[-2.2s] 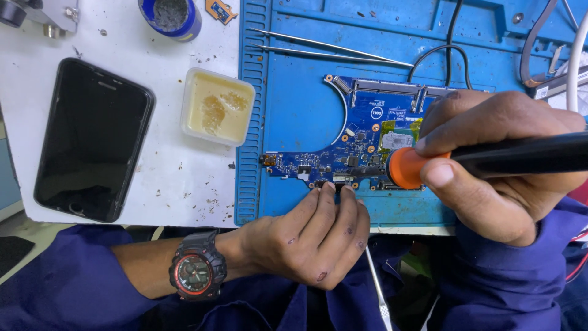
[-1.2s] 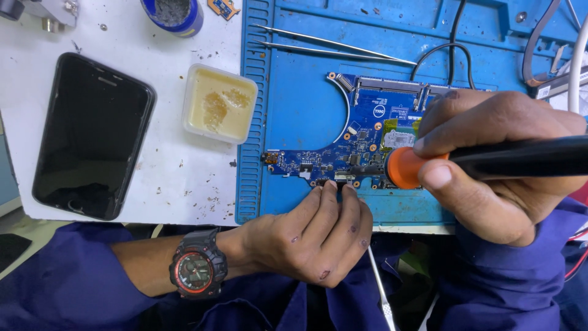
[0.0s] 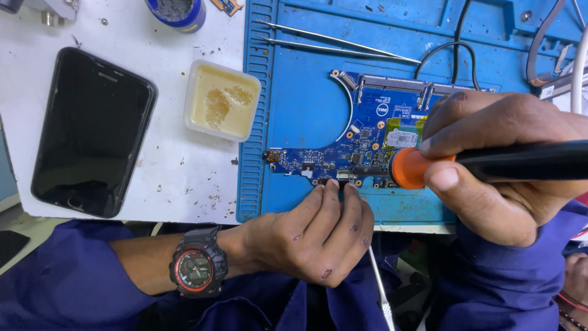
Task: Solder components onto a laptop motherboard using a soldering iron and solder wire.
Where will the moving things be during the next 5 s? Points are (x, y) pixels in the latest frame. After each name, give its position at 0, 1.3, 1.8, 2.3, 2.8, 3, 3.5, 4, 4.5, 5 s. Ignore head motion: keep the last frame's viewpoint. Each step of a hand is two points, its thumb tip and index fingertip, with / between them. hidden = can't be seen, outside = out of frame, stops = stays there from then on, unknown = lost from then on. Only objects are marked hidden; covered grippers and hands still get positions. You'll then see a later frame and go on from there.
left hand: (360, 219)/(360, 201) (359, 215)/(359, 200) (362, 216)/(359, 202) (362, 216)/(359, 201) (357, 215)/(358, 201) (362, 216)/(359, 202) (361, 218)/(359, 201) (360, 216)/(360, 200) (371, 223)/(362, 206) (374, 210)/(368, 203)
right hand: (435, 167)/(435, 144) (434, 166)/(432, 146) (436, 172)/(433, 146) (435, 172)/(433, 146) (435, 170)/(433, 144) (432, 173)/(429, 146) (441, 171)/(437, 146) (434, 175)/(429, 145) (426, 175)/(425, 146) (416, 171)/(427, 159)

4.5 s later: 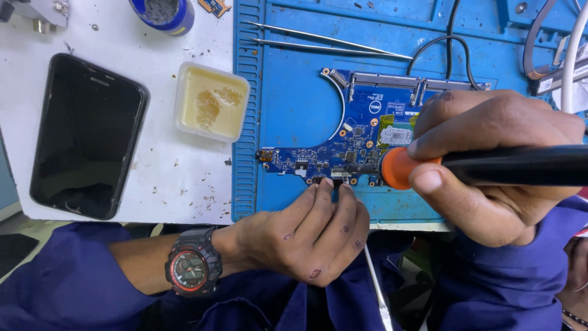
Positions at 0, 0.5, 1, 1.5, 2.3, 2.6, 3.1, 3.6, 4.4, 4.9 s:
orange and black soldering iron: (447, 166) (442, 169) (442, 177) (438, 178) outside outside outside (473, 311) hidden outside
left hand: (363, 222)/(355, 205) (365, 209)/(361, 202) (369, 219)/(363, 208) (367, 220)/(359, 207) (345, 238)/(351, 231) (340, 223)/(354, 223) (356, 242)/(357, 234) outside unknown
right hand: (414, 172)/(414, 143) (403, 169)/(415, 156) (408, 175)/(410, 171) (403, 173)/(405, 167) outside outside outside (428, 308)/(469, 286) (535, 271)/(550, 307) (526, 283)/(520, 224)

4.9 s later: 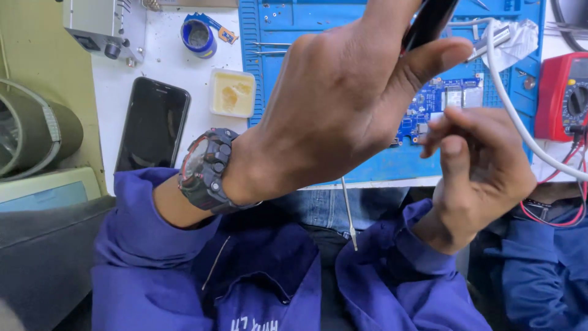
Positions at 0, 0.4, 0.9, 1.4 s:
orange and black soldering iron: (421, 32) (361, 31) hidden hidden
left hand: (458, 53)/(429, 7) (395, 41)/outside unknown
right hand: (452, 136)/(450, 111) (414, 174)/(413, 166) (345, 190)/(342, 186) (339, 189)/(339, 192)

